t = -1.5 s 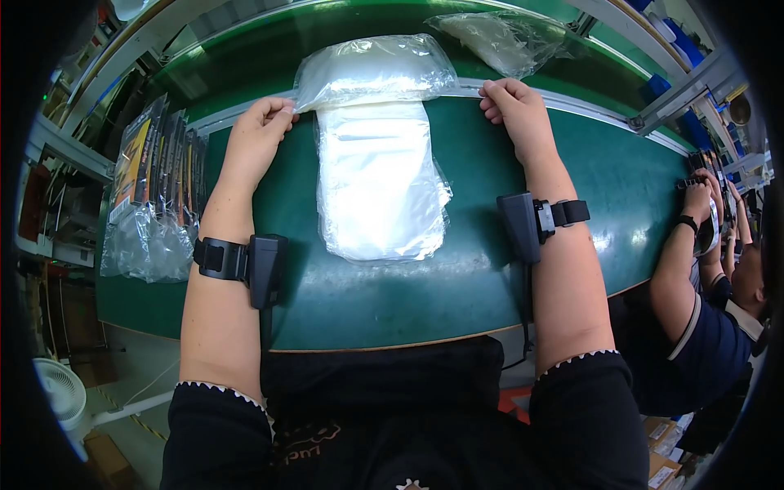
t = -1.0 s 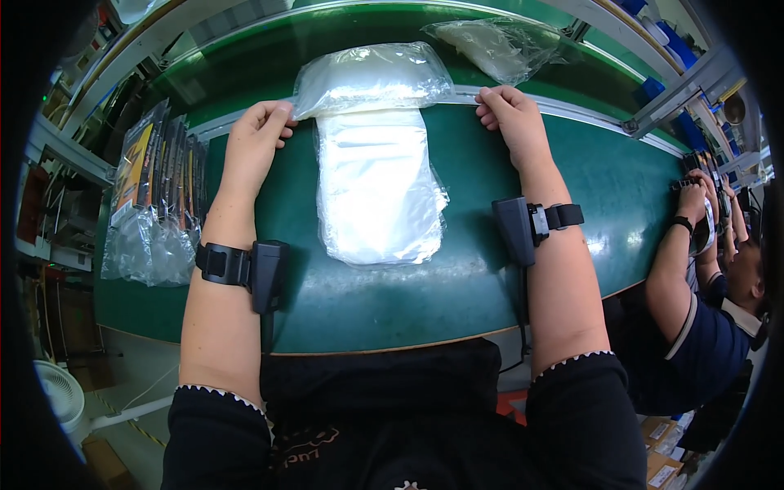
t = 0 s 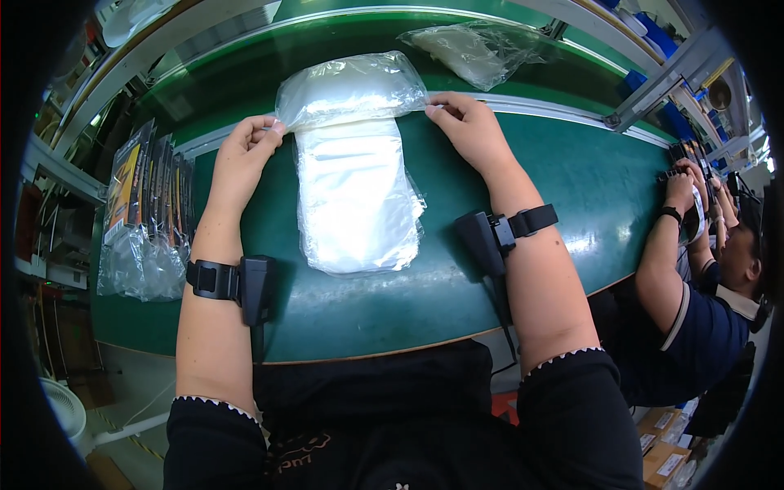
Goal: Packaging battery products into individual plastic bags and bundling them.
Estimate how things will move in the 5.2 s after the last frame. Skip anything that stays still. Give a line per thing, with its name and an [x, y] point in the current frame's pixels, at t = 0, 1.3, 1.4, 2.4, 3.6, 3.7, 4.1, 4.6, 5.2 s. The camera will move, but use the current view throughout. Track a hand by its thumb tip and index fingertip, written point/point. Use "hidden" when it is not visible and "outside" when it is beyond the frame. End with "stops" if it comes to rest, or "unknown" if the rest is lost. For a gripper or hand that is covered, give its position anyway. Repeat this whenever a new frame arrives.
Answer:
right hand: [427, 113]/[429, 98] [430, 109]/[430, 104] [430, 108]/[430, 104] [431, 104]/[432, 98] [423, 110]/[412, 96] [424, 110]/[414, 95] [425, 112]/[416, 99] [428, 107]/[431, 94] [422, 112]/[422, 96]

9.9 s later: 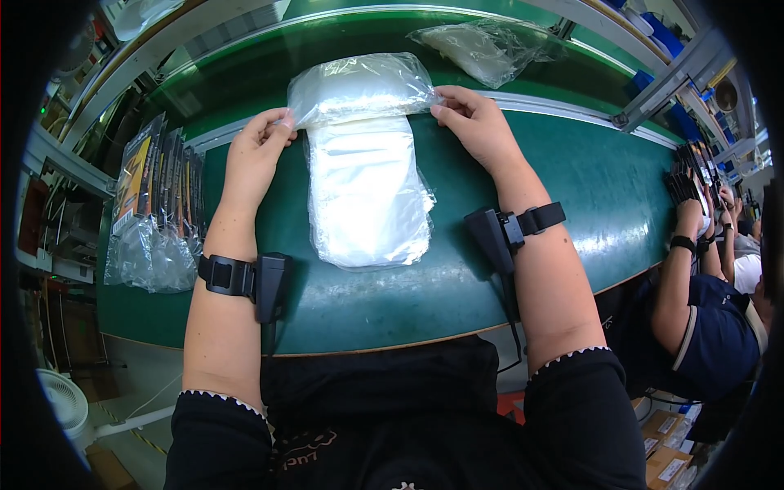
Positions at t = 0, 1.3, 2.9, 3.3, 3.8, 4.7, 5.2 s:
clear wrapped pack of plastic bags: [361, 88] [358, 87] [355, 89] [355, 89] [355, 89] [355, 89] [342, 75]
left hand: [291, 119]/[290, 116] [294, 119]/[289, 127] [355, 197]/[335, 181] [341, 255]/[309, 185] [364, 241]/[332, 192] [387, 272]/[404, 199] [386, 258]/[398, 201]
right hand: [433, 111]/[435, 95] [434, 106]/[441, 109] [405, 135]/[418, 137] [418, 174]/[444, 177] [409, 210]/[408, 185] [411, 122]/[401, 62] [395, 70]/[396, 61]

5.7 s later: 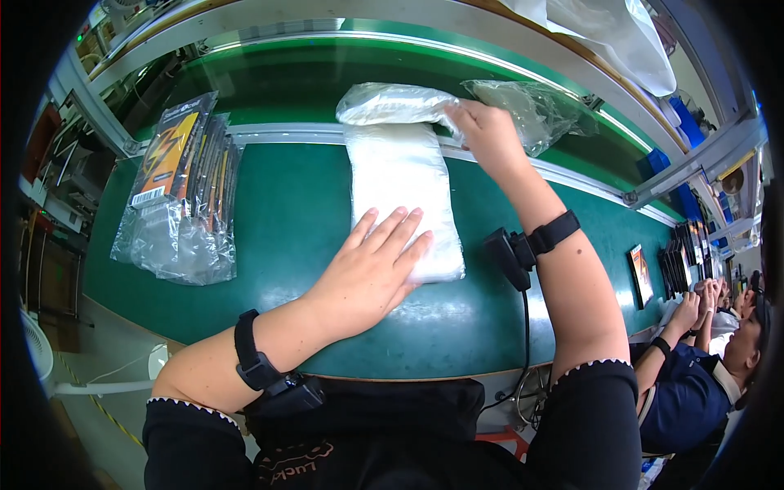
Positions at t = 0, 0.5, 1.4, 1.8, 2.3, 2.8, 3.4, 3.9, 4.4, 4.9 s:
clear wrapped pack of plastic bags: [397, 105] [408, 133] stops
black and orange battery box: [641, 274] [641, 274] [577, 253] [524, 242] [526, 246] [526, 257] [492, 231] [481, 230] [514, 296] [423, 315]
single clear plastic bag: hidden hidden hidden hidden hidden hidden hidden [405, 232] [403, 230] [400, 206]
left hand: [406, 286]/[430, 236] [409, 288]/[428, 239] [386, 288]/[394, 266] [386, 260]/[402, 252] [380, 247]/[396, 235] [388, 267]/[397, 247] [379, 279]/[386, 259] [377, 258]/[394, 248] [377, 241]/[382, 232] [377, 250]/[384, 236]
right hand: [450, 109]/[450, 111] [481, 161]/[492, 127] [567, 260]/[582, 230] [518, 270]/[531, 213] [490, 272]/[499, 226] [491, 279]/[496, 244] [502, 265]/[528, 228] [471, 249]/[502, 203] [541, 263]/[482, 247] [450, 276]/[430, 240]

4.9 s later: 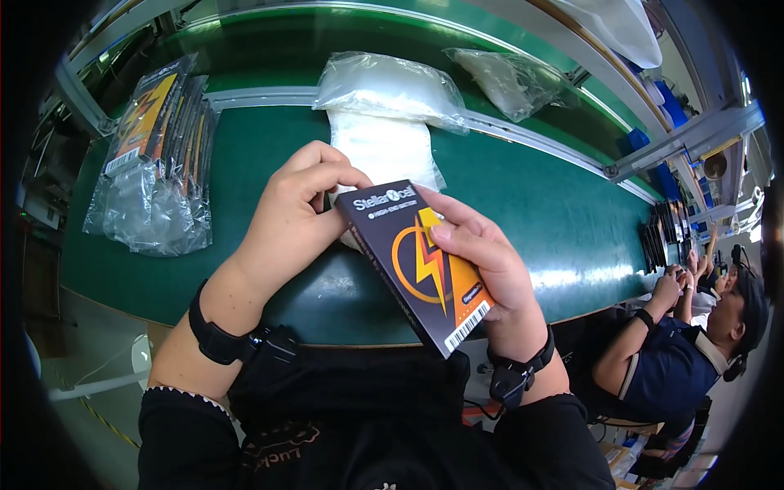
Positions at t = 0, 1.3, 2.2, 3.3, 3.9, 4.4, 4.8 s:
black and orange battery box: [416, 263] [365, 186] [432, 201] [163, 105] [165, 83] [97, 191] [97, 191]
black and orange battery box: hidden hidden [614, 235] [546, 204] [506, 213] [499, 233] [504, 249]
single clear plastic bag: [385, 162] [316, 95] [407, 216] [159, 118] [160, 94] [95, 211] [95, 211]
left hand: [360, 208]/[368, 192] [324, 153]/[346, 127] [357, 194]/[400, 183] [162, 124]/[159, 90] [177, 95]/[146, 68] [195, 86]/[172, 31] [348, 247]/[374, 227]
right hand: [439, 231]/[414, 199] [380, 277]/[424, 155] [361, 300]/[313, 264] [532, 229]/[537, 220] [487, 226]/[508, 189] [490, 227]/[506, 183] [506, 230]/[519, 209]

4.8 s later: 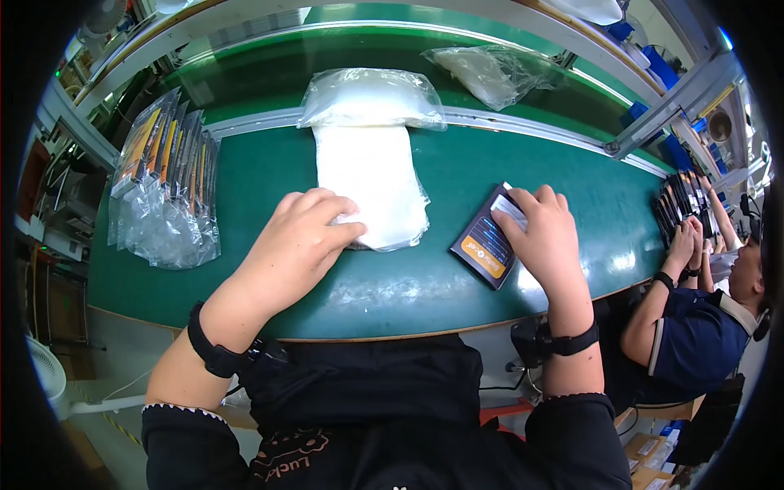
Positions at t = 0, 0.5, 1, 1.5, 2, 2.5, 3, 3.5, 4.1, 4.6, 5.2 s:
black and orange battery box: [495, 235] [492, 244] [501, 205] [417, 280] [389, 269] [389, 264] [402, 226] [340, 208] [384, 209] [253, 176] [236, 192]
single clear plastic bag: hidden [363, 184] [363, 183] [360, 175] [358, 168] [355, 174] [370, 173] [308, 169] [373, 229] [254, 191] [239, 211]
left hand: [341, 248]/[362, 227] [352, 240]/[368, 228] [354, 213]/[370, 193] [363, 211]/[367, 198] [355, 204]/[355, 188] [340, 203]/[344, 190] [373, 239]/[372, 222] [335, 194]/[348, 168] [362, 235]/[390, 222] [280, 218]/[243, 184] [95, 208]/[84, 204]
right hand: [500, 218]/[512, 196] [518, 268]/[484, 213] [549, 200]/[485, 178] [455, 283]/[417, 233] [419, 258]/[388, 214] [401, 257]/[392, 210] [422, 223]/[428, 213] [387, 289]/[407, 197] [366, 332]/[321, 297] [382, 300]/[371, 258] [400, 271]/[391, 250]

